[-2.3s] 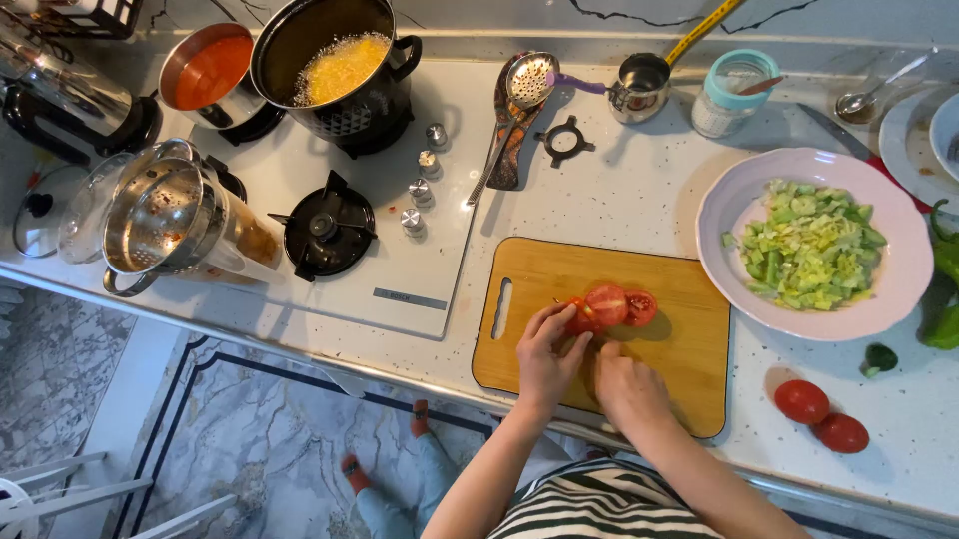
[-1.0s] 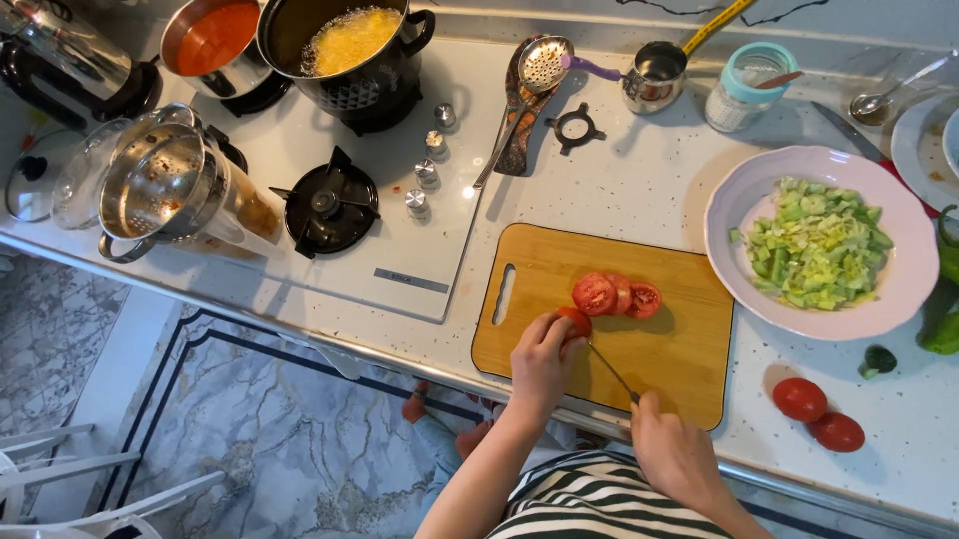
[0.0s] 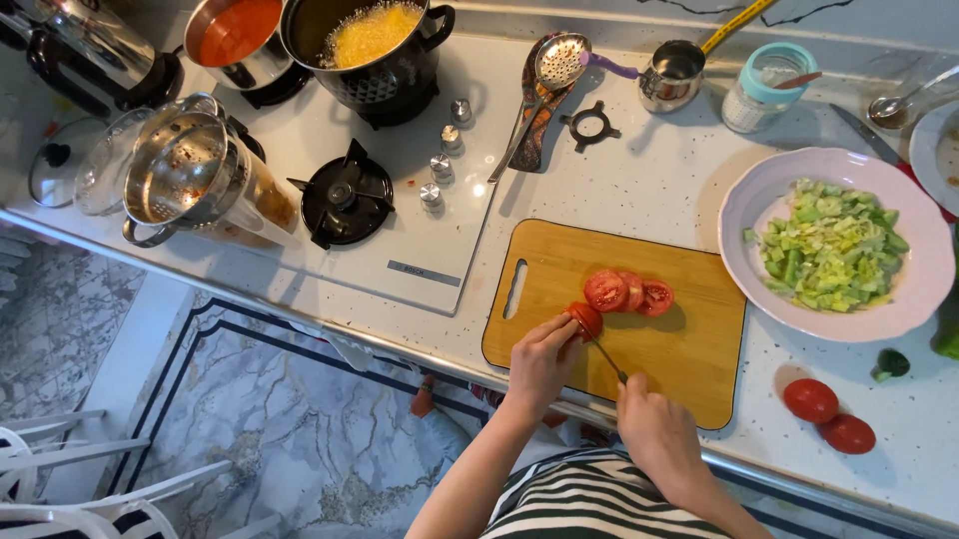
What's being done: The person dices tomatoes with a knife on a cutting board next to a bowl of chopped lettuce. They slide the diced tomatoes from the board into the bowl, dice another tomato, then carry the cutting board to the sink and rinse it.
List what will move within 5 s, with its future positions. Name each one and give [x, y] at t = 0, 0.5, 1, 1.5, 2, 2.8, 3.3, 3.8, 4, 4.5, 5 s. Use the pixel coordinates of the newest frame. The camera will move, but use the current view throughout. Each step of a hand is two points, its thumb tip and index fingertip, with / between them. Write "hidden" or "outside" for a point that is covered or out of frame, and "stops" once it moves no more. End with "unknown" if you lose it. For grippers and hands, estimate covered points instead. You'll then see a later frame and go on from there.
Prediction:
small kitchen knife: [608, 359] [581, 329] [633, 378] [609, 355] [582, 323] [590, 344] [572, 328] [591, 340] [583, 351] [568, 337] [560, 327]
left hand: [577, 339]/[573, 322] [576, 338]/[573, 323] [575, 349]/[596, 321] [585, 342]/[574, 316] [583, 341]/[574, 318] [575, 346]/[563, 323] [572, 343]/[565, 326] [574, 351]/[557, 322] [562, 344]/[551, 330] stops
right hand: [620, 389]/[636, 401] [592, 355]/[605, 364] [652, 416]/[669, 429] [624, 389]/[621, 351] [602, 370]/[595, 335] [611, 388]/[602, 352] [589, 374]/[582, 341] [607, 386]/[602, 352] [599, 396]/[590, 361] [590, 384]/[577, 346] [582, 371]/[570, 338]

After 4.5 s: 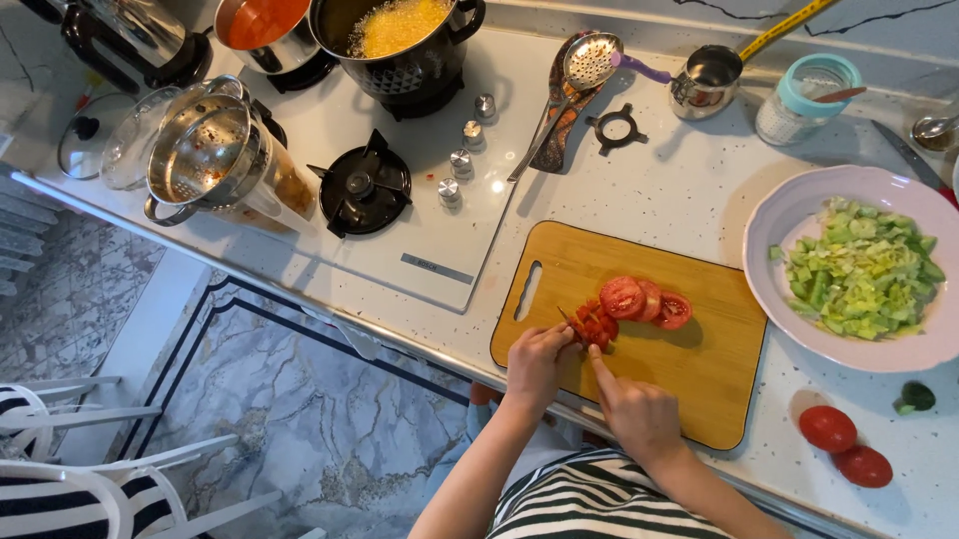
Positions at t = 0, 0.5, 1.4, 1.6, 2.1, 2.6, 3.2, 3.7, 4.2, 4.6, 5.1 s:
small kitchen knife: [583, 338] [575, 327] [607, 369] [598, 351] [628, 343] [600, 343] [608, 352] [594, 344] [579, 332] [620, 379] [625, 337]
cut red tomato: [625, 308] [626, 310] [647, 307] [645, 309] [643, 309] [638, 306] [638, 304] [636, 306] [637, 307] [638, 310] [643, 303]
left hand: [576, 346]/[571, 331] [572, 340]/[570, 330] [639, 300]/[627, 263] [631, 323]/[632, 277] [587, 346]/[580, 300] [589, 344]/[569, 304] [587, 343]/[567, 304] [580, 342]/[567, 308] [574, 344]/[564, 318] [578, 342]/[572, 300] [598, 343]/[585, 296]
right hand: [602, 387]/[592, 348] [594, 374]/[585, 339] [621, 402]/[622, 367] [592, 385]/[596, 349] [634, 374]/[646, 356] [611, 381]/[604, 342] [623, 403]/[618, 363] [604, 381]/[595, 346] [593, 379]/[584, 339] [639, 425]/[635, 383] [631, 384]/[634, 346]

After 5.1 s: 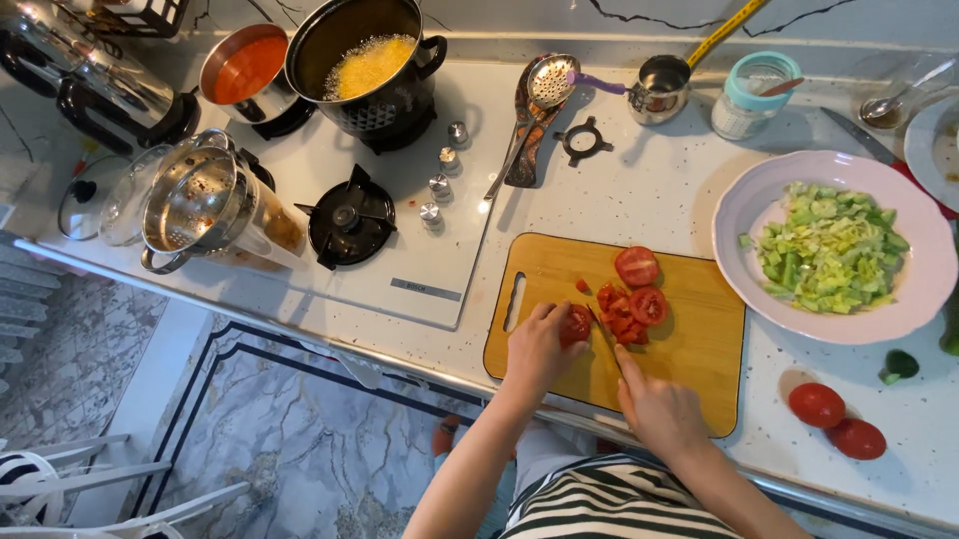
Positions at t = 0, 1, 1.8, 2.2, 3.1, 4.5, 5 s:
small kitchen knife: [610, 340] [595, 334] [599, 357] [581, 340] [625, 348] [582, 329] [587, 338]
left hand: [585, 349]/[567, 304] [583, 345]/[557, 306] [576, 338]/[558, 306] [570, 342]/[553, 312] [589, 313]/[579, 287] [573, 335]/[560, 304] [571, 340]/[557, 307]
right hand: [621, 385]/[619, 348] [613, 389]/[606, 346] [612, 397]/[607, 362] [598, 385]/[588, 345] [645, 409]/[643, 358] [602, 377]/[590, 335] [606, 390]/[597, 349]

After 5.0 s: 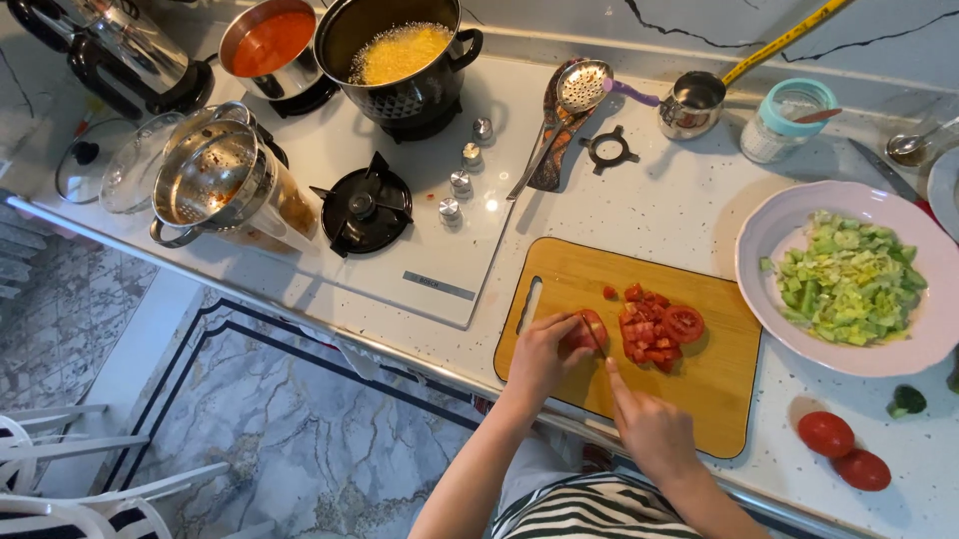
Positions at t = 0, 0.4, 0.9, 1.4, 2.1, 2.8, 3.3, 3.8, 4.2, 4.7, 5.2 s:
small kitchen knife: [602, 352] [595, 344] [608, 363] [598, 349] [612, 388] [614, 367] [603, 359] [610, 373] [594, 350] [604, 368] [584, 350]
left hand: [589, 353]/[577, 319] [585, 352]/[578, 320] [592, 354]/[582, 319] [582, 357]/[571, 329] [582, 362]/[586, 322] [595, 371]/[583, 324] [598, 364]/[576, 322] [592, 358]/[571, 319] [587, 356]/[568, 320] [587, 353]/[568, 320] [577, 354]/[563, 324]
right hand: [618, 406]/[612, 364] [604, 388]/[601, 348] [622, 415]/[614, 372] [616, 408]/[607, 361] [635, 443]/[624, 393] [633, 423]/[625, 376] [617, 411]/[608, 364] [618, 409]/[612, 370] [610, 405]/[601, 358] [614, 404]/[608, 365] [601, 404]/[590, 357]

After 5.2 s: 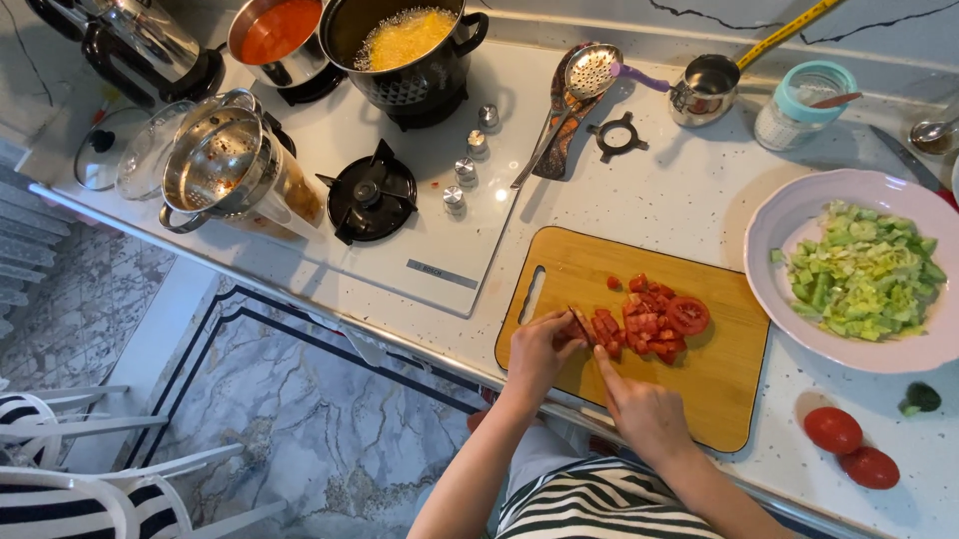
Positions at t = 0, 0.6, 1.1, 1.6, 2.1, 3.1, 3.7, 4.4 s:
small kitchen knife: [590, 340] [610, 340] [709, 378] [634, 376] [629, 360] [602, 353] [599, 358] [582, 345]
cut red tomato: [643, 319] [653, 318] [681, 322] [658, 316] [639, 318] [634, 319] stops
left hand: [583, 343]/[569, 313] [587, 337]/[579, 321] [682, 324]/[684, 297] [648, 312]/[653, 264] [577, 372]/[586, 302] [598, 352]/[570, 315] [577, 355]/[553, 316] [568, 348]/[553, 321]
right hand: [607, 394]/[597, 346] [615, 393]/[615, 350] [713, 428]/[722, 377] [653, 436]/[647, 387] [642, 399]/[652, 380] [611, 374]/[622, 363] [611, 385]/[626, 393] [600, 371]/[603, 366]

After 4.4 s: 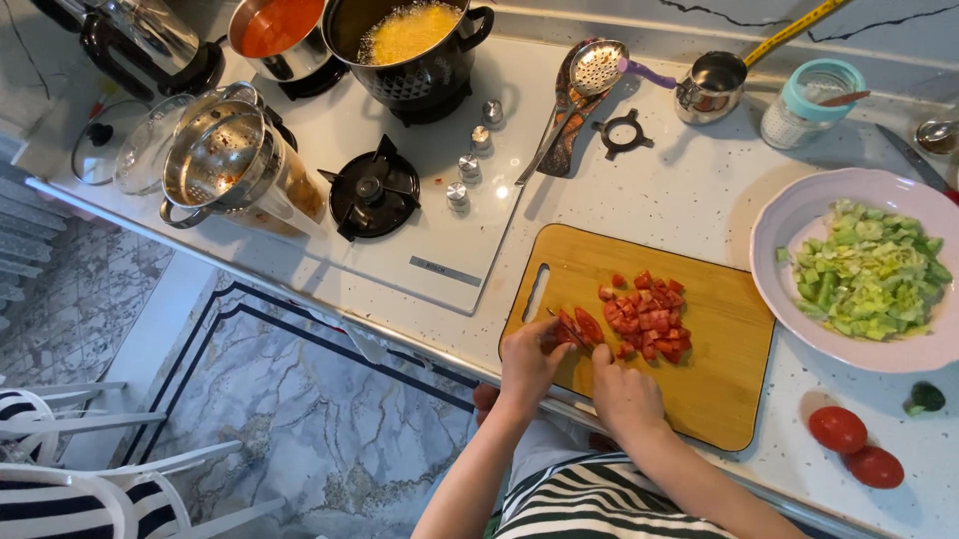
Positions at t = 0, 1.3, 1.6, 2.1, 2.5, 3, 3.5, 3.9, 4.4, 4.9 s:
small kitchen knife: [586, 344] [621, 336] [603, 331] [603, 332] [598, 334] [579, 323] [592, 337] [580, 330] [568, 322] [610, 346]
left hand: [572, 347]/[557, 319] [580, 352]/[574, 306] [586, 341]/[580, 308] [587, 335]/[577, 308] [583, 344]/[569, 310] [575, 338]/[569, 316] [575, 332]/[566, 310] [566, 337]/[558, 316] [564, 332]/[556, 319] [583, 321]/[580, 300]
right hand: [603, 371]/[607, 366] [621, 387]/[632, 339] [607, 385]/[607, 339] [604, 384]/[604, 341] [612, 392]/[607, 344] [605, 378]/[588, 333] [607, 390]/[605, 345] [599, 386]/[585, 341] [591, 376]/[578, 333] [622, 401]/[620, 350]

